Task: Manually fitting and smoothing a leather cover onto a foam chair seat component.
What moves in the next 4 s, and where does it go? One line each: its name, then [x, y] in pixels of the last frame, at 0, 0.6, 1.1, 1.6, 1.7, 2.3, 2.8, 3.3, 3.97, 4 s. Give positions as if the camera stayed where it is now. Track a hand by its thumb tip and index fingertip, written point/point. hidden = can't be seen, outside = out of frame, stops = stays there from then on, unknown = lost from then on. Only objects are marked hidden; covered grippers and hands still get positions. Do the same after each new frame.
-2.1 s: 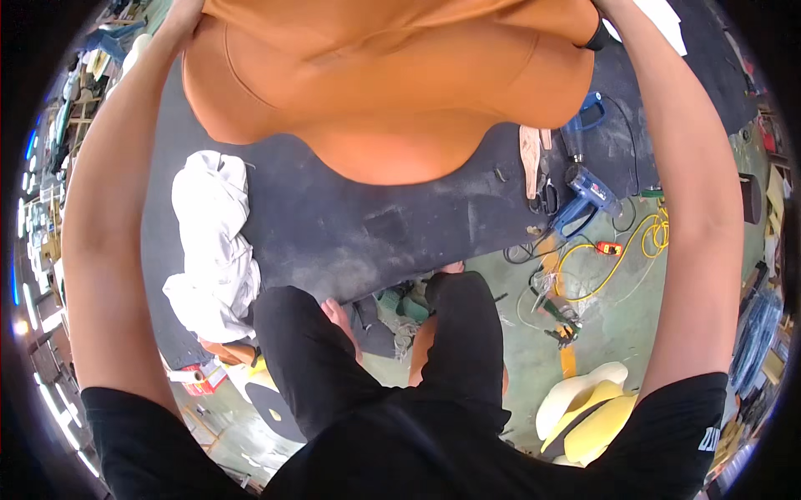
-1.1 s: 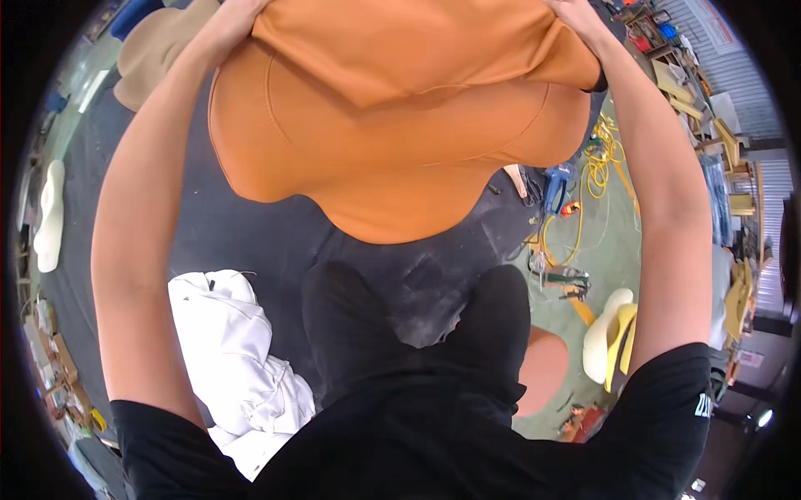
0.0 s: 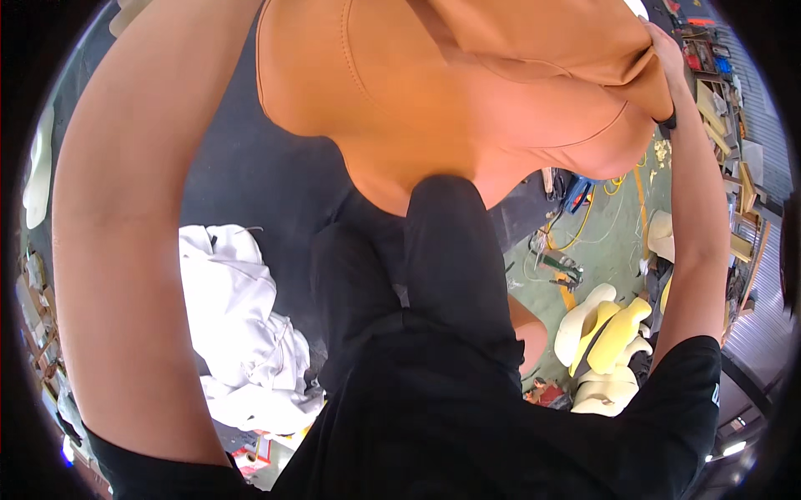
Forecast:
foam seat with tan leather cover: [451, 87] [460, 80] [467, 73] [482, 57] [491, 56] [489, 66] [474, 56] [471, 50] [471, 43] [468, 44]
right hand: [643, 31]/[634, 14] [639, 31]/[631, 30] [649, 54]/[640, 52] [646, 62]/[635, 62] [647, 62]/[634, 63] [648, 66]/[638, 68] [634, 40]/[627, 45] [633, 34]/[626, 40] stops

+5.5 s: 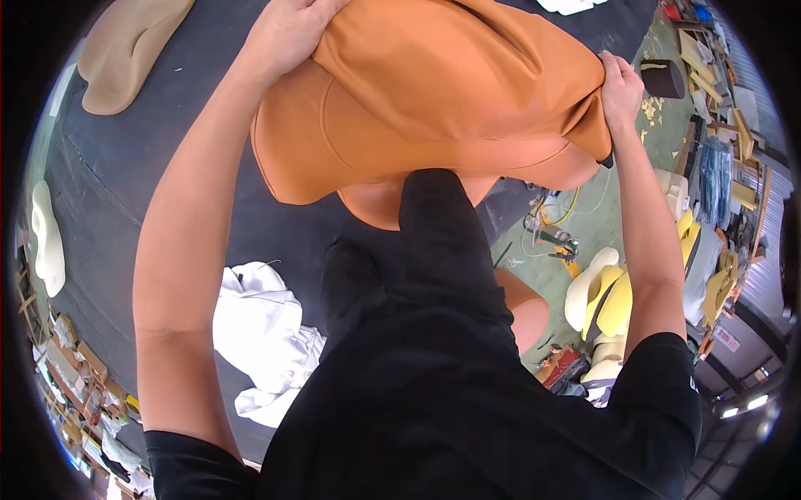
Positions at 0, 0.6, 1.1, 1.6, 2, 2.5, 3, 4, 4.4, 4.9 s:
foam seat with tan leather cover: [432, 105] [428, 104] [424, 108] [417, 106] [428, 116] [414, 105] [427, 105] [414, 108] [416, 114] [403, 115]
left hand: outside/[345, 20] outside/[346, 12] outside/[355, 11] outside/[332, 16] outside/[353, 18] outside/[335, 19] outside/[342, 18] outside/[322, 32] [310, 6]/[312, 26] [272, 21]/[286, 38]
right hand: [605, 50]/[599, 54] [605, 42]/[598, 44] [601, 42]/[595, 45] [601, 38]/[597, 41] [620, 69]/[613, 68] [600, 43]/[593, 46] [610, 55]/[602, 56] [602, 48]/[594, 48] [602, 46]/[594, 45] [588, 26]/[582, 27]

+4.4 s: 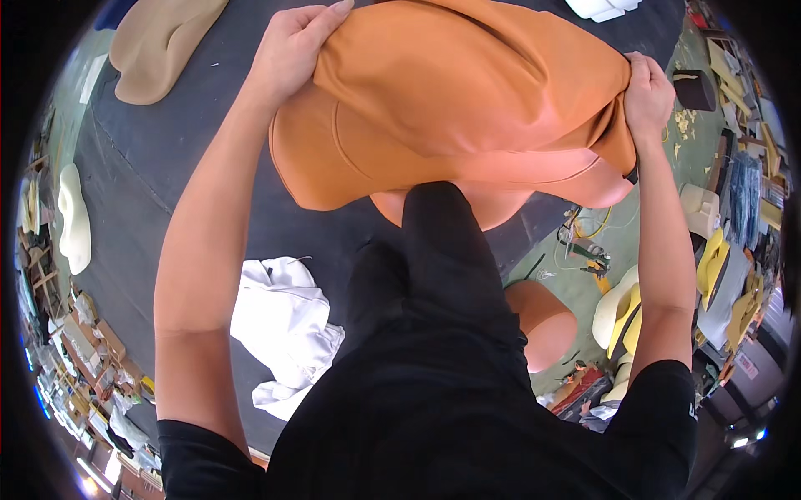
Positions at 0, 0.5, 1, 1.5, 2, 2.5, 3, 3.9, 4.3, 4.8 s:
foam seat with tan leather cover: [453, 117] [441, 118] [445, 114] [452, 117] [452, 118] [458, 116] [459, 119] [463, 124] [466, 128] [474, 139]
left hand: [346, 6]/[349, 26] [309, 20]/[323, 38] [317, 19]/[326, 43] [325, 15]/[337, 36] [343, 11]/[352, 32] [367, 1]/[367, 34] [371, 7]/[370, 39] [394, 3]/[386, 40] [399, 2]/[393, 39] [414, 18]/[404, 57]
right hand: [636, 54]/[628, 54] [621, 33]/[615, 34] [618, 37]/[609, 37] [627, 43]/[620, 46] [633, 51]/[625, 51] [639, 58]/[630, 59] [646, 69]/[636, 68] [653, 82]/[643, 79] [656, 85]/[645, 82] [657, 91]/[648, 86]

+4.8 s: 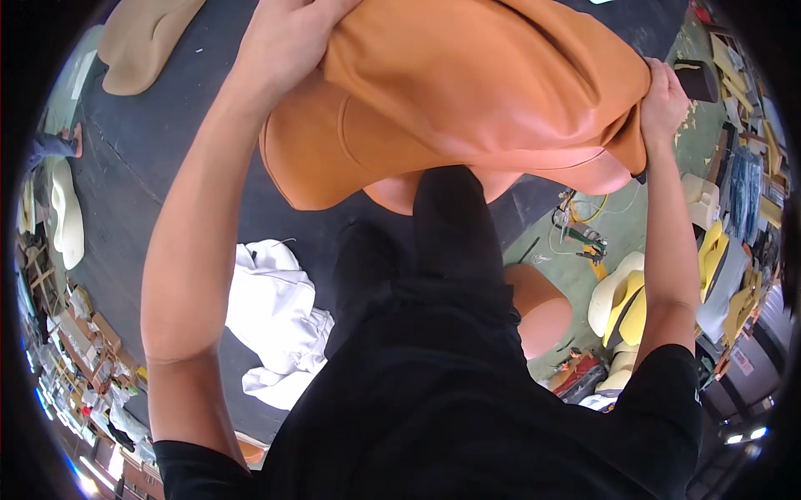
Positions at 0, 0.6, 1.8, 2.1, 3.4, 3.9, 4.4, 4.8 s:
foam seat with tan leather cover: [451, 105] [455, 98] [444, 65] [441, 79] [493, 119] [519, 135] [508, 177] [476, 190]
left hand: outside/[363, 16] outside/[362, 0] outside/[326, 3] outside/[324, 16] [373, 237]/[370, 243] [371, 246]/[375, 258] [372, 250]/[376, 265] [374, 248]/[377, 254]
right hand: [656, 61]/[645, 56] [656, 57]/[645, 51] [634, 32]/[623, 24] [626, 31]/[616, 33] [678, 126]/[679, 125] [672, 160]/[656, 149] [627, 254]/[622, 237] [558, 251]/[549, 246]

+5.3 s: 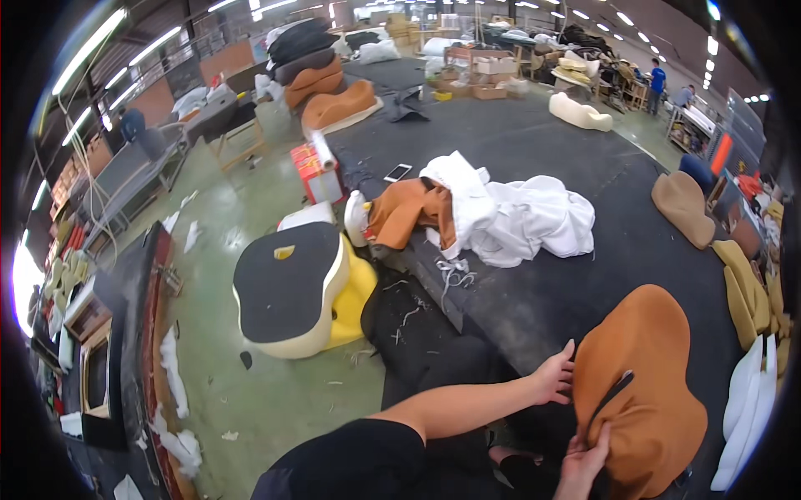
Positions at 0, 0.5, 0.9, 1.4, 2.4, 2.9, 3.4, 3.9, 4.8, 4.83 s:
foam seat with tan leather cover: [638, 387] [597, 394] [608, 405] [605, 399] [621, 417] [623, 416] [614, 406] [606, 394] [594, 384] [599, 387]
left hand: [569, 342]/[577, 369] [515, 384]/[506, 380] [547, 376]/[537, 340] [531, 393]/[524, 353] [606, 395]/[617, 374] [649, 420]/[645, 420] [589, 383]/[601, 377] [585, 415]/[610, 366] [563, 444]/[576, 446] [555, 458]/[565, 460]
right hand: [609, 424]/[603, 422] [505, 439]/[497, 438] [585, 485]/[581, 482] [582, 467]/[599, 475] [597, 453]/[601, 440] [563, 456]/[594, 443] [571, 465]/[584, 465] [590, 452]/[587, 448] [597, 440]/[592, 428] [599, 443]/[593, 432]

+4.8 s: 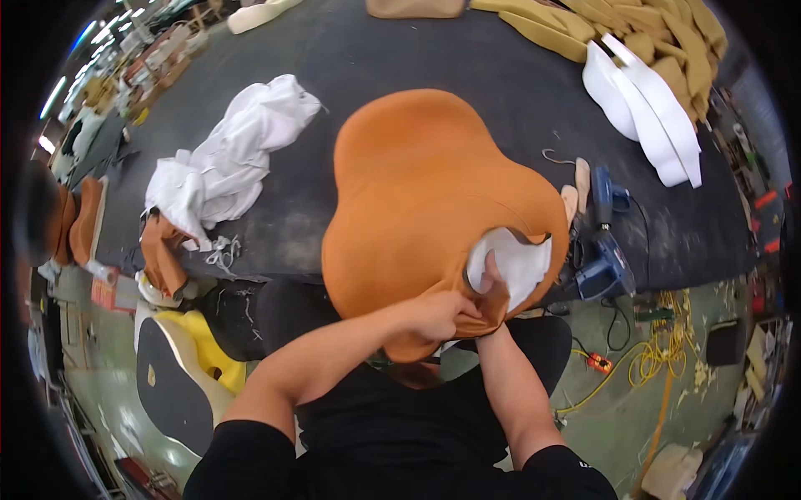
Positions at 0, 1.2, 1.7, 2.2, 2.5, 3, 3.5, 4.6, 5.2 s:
foam seat with tan leather cover: [436, 215] [454, 223] [448, 228] [448, 227] [447, 227] [452, 231] [449, 236] stops
left hand: [458, 316]/[475, 305] [380, 260]/[373, 220] [400, 260]/[398, 224] [459, 168]/[461, 136] [458, 169]/[460, 141] [465, 181]/[454, 155] [470, 184]/[455, 158] [442, 215]/[425, 185] [467, 207]/[450, 172]
right hand: [497, 259]/[477, 256] [474, 248]/[466, 245] [470, 256]/[457, 265] [471, 268]/[459, 269] [467, 270]/[459, 272] [467, 267]/[459, 266] [465, 261]/[455, 262] [468, 270]/[457, 268] [467, 272]/[457, 269]

